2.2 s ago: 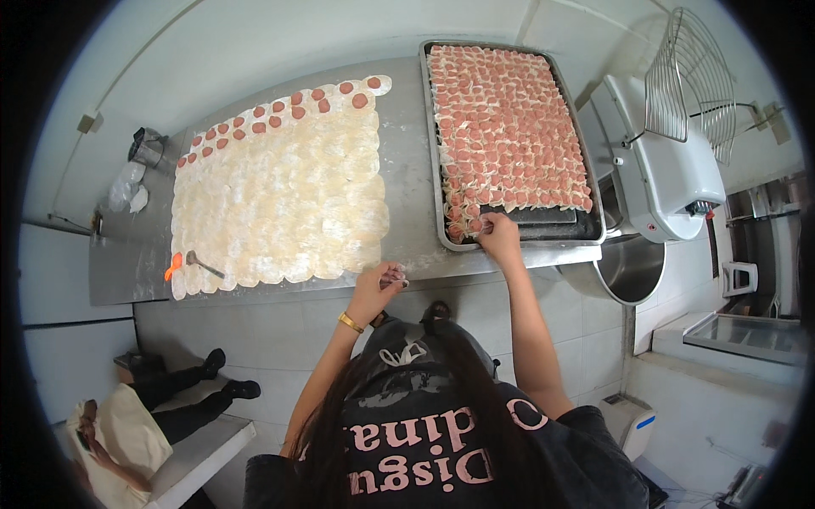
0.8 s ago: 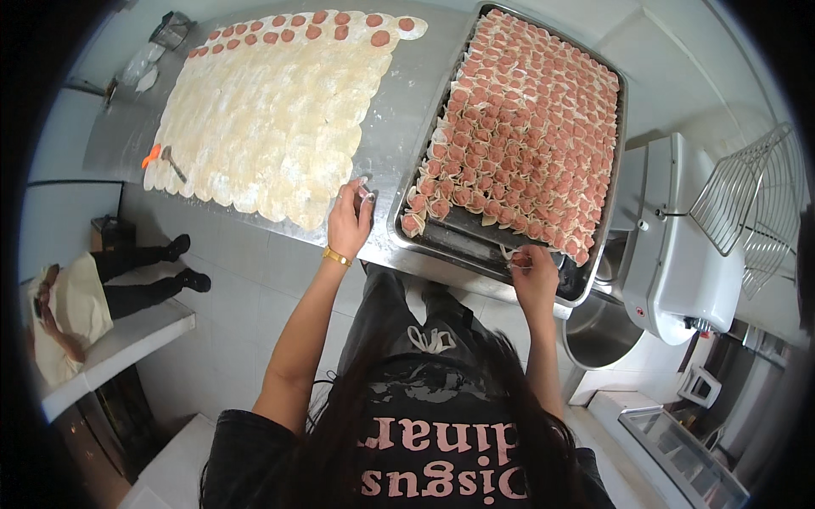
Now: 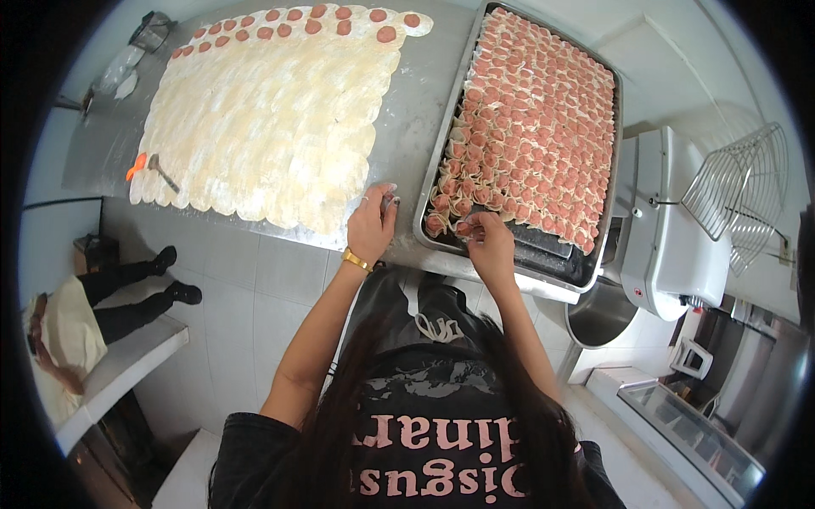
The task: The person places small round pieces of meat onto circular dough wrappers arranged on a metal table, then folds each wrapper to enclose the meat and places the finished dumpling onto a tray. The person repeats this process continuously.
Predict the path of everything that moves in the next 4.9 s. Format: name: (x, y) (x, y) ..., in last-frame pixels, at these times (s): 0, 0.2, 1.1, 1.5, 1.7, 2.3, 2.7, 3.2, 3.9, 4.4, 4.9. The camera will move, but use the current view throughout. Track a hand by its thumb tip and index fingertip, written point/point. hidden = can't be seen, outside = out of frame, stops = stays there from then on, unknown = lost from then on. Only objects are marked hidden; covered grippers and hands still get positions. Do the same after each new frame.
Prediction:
folded meat dumpling: (467, 229) (470, 229) (476, 217) (491, 212) (488, 198) (473, 189) hidden hidden hidden hidden hidden
folded meat dumpling: (387, 202) (389, 203) (374, 217) (380, 224) (375, 222) (371, 223) (373, 219) (373, 218) (373, 218) (371, 216) (376, 212)
left hand: (391, 203)/(389, 187) (395, 206)/(393, 189) (358, 211)/(377, 205) (363, 216)/(380, 214) (360, 216)/(377, 213) (357, 219)/(371, 213) (358, 215)/(374, 210) (358, 213)/(373, 207) (358, 212)/(375, 208) (356, 211)/(372, 207) (361, 206)/(377, 201)
right hand: (473, 238)/(471, 221) (474, 239)/(473, 221) (467, 227)/(473, 210) (485, 227)/(487, 211) (488, 212)/(485, 199) (477, 207)/(473, 194) (485, 213)/(484, 201) (492, 214)/(499, 193) (487, 206)/(496, 188) (485, 205)/(493, 189) (502, 217)/(512, 192)

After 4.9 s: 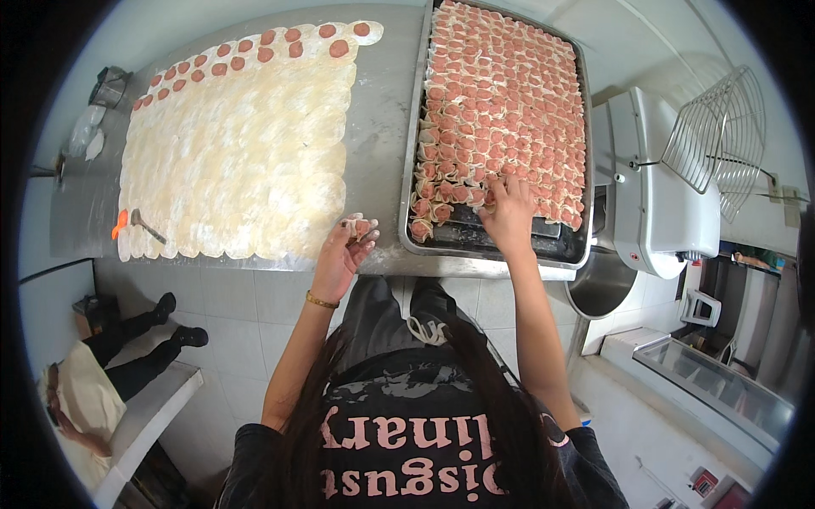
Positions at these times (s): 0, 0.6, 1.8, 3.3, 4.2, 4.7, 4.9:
folded meat dumpling: (360, 228) (361, 224) (374, 205) (349, 216) (345, 221) stops
left hand: (345, 225)/(359, 217) (346, 222)/(360, 213) (360, 200)/(378, 194) (333, 216)/(346, 205) stops
right hand: (485, 209)/(491, 182) (493, 210)/(504, 185) (503, 240)/(509, 233) (476, 187)/(467, 170) (475, 177)/(468, 158) (482, 173)/(481, 156) (497, 185)/(495, 164)

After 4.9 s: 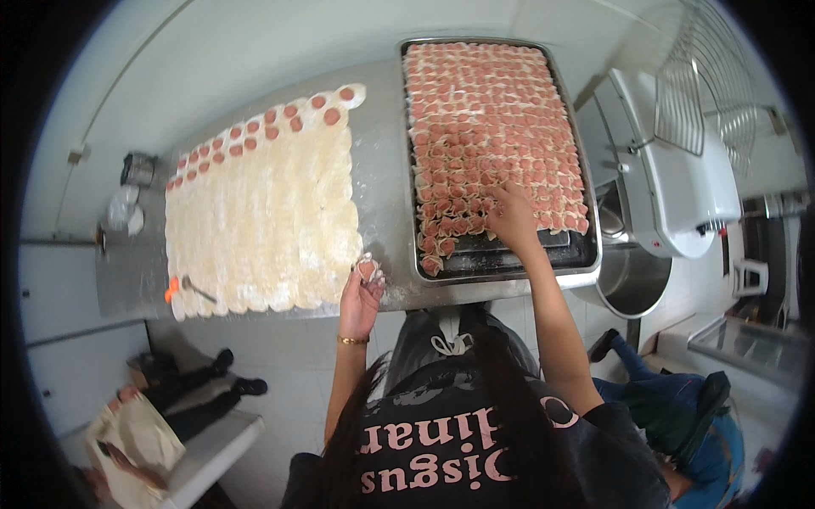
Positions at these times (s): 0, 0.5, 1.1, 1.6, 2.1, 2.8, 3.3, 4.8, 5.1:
folded meat dumpling: (367, 268) (372, 255) (437, 261) (458, 267) (570, 252) (565, 254) (565, 252) (555, 255) (523, 257)
left hand: (354, 269)/(365, 258) (359, 256)/(371, 245) (419, 262)/(429, 247) (440, 265)/(450, 252) (386, 258)/(379, 242) (389, 260)/(381, 246) (386, 260)/(381, 248) (399, 266)/(398, 253) (399, 265)/(398, 253)
right hand: (496, 209)/(490, 190) (499, 218)/(492, 195) (446, 274)/(437, 246) (467, 272)/(463, 251) (568, 257)/(572, 244) (564, 256)/(569, 243) (563, 259)/(568, 245) (558, 261)/(558, 251) (527, 265)/(528, 250)

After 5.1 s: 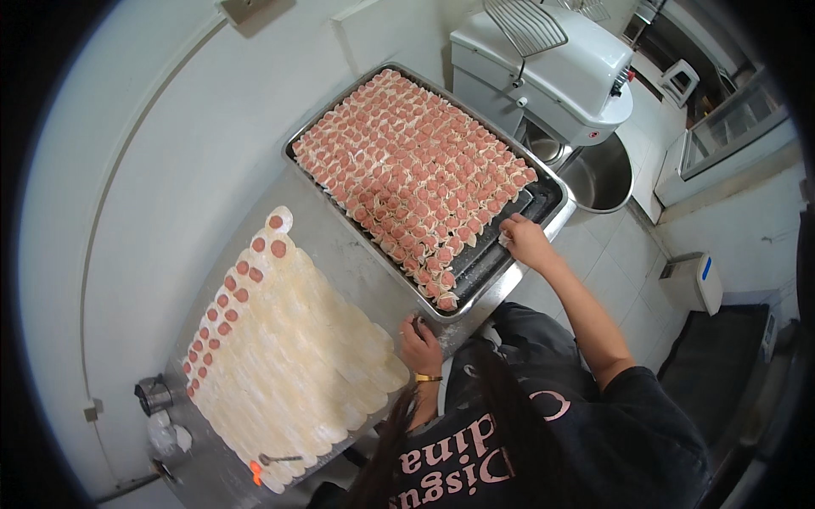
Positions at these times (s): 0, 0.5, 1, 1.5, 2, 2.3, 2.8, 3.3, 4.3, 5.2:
left hand: (420, 323)/(412, 315) (414, 325)/(406, 317) (408, 329)/(399, 322) (406, 329)/(394, 325) (405, 328)/(393, 324) (405, 328)/(393, 325) (406, 327)/(395, 323) (406, 328)/(396, 323) (392, 281)/(390, 270) (394, 277)/(390, 270)
right hand: (513, 240)/(505, 229) (509, 244)/(501, 228) (550, 198)/(542, 181) (543, 194)/(534, 178) (543, 194)/(535, 179) (543, 194)/(535, 179) (543, 193)/(534, 177) (543, 194)/(534, 178) (498, 254)/(485, 253) (463, 272)/(445, 268)

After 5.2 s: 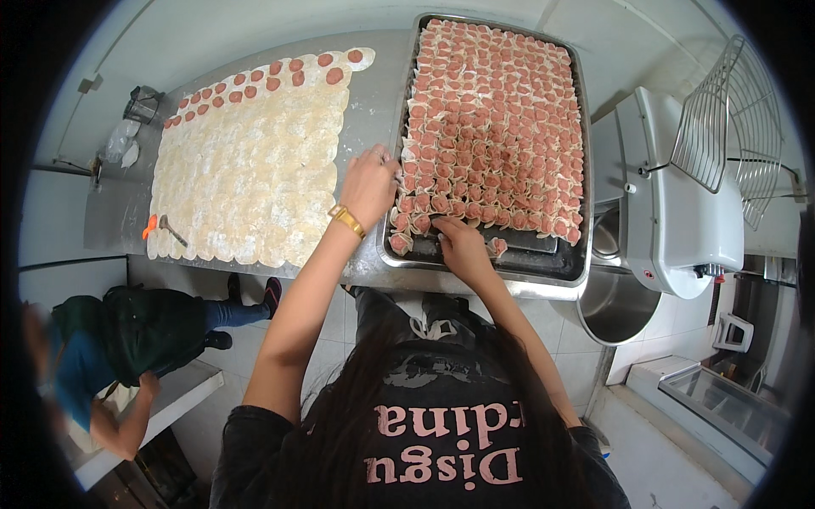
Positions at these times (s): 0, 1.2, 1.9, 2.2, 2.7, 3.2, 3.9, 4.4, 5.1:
folded meat dumpling: (420, 224) (420, 233) (453, 235) (369, 202) (354, 187) stops
left hand: (391, 182)/(394, 174) (390, 194)/(394, 189) (389, 215)/(395, 202) (335, 236)/(332, 212) (361, 229)/(366, 220) (399, 205)/(403, 200) (404, 195)/(412, 186) (402, 193)/(405, 186) (380, 181)/(383, 174)
right hand: (444, 239)/(435, 221) (423, 244)/(428, 221) (448, 245)/(454, 233) (375, 207)/(375, 197) (433, 195)/(432, 180) (424, 251)/(432, 238) (425, 239)/(427, 225) (420, 235)/(423, 212) (433, 231)/(428, 214)

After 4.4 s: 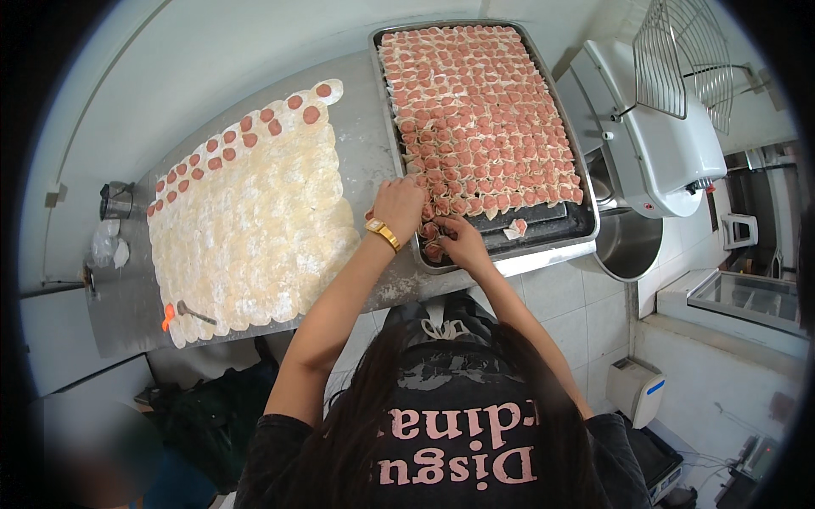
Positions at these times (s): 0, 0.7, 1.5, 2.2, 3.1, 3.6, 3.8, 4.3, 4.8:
left hand: (415, 206)/(415, 200) (393, 202)/(393, 195) (379, 229)/(376, 218) (356, 253)/(349, 238) (346, 259)/(338, 248) (345, 262)/(338, 249) (364, 255)/(361, 243) (413, 233)/(416, 227) (420, 251)/(417, 237)
right hand: (442, 239)/(437, 218) (454, 232)/(445, 219) (491, 228)/(485, 217) (516, 218)/(521, 212) (547, 216)/(551, 208) (569, 214)/(573, 205) (528, 227)/(526, 215) (455, 262)/(443, 255) (450, 251)/(450, 239)

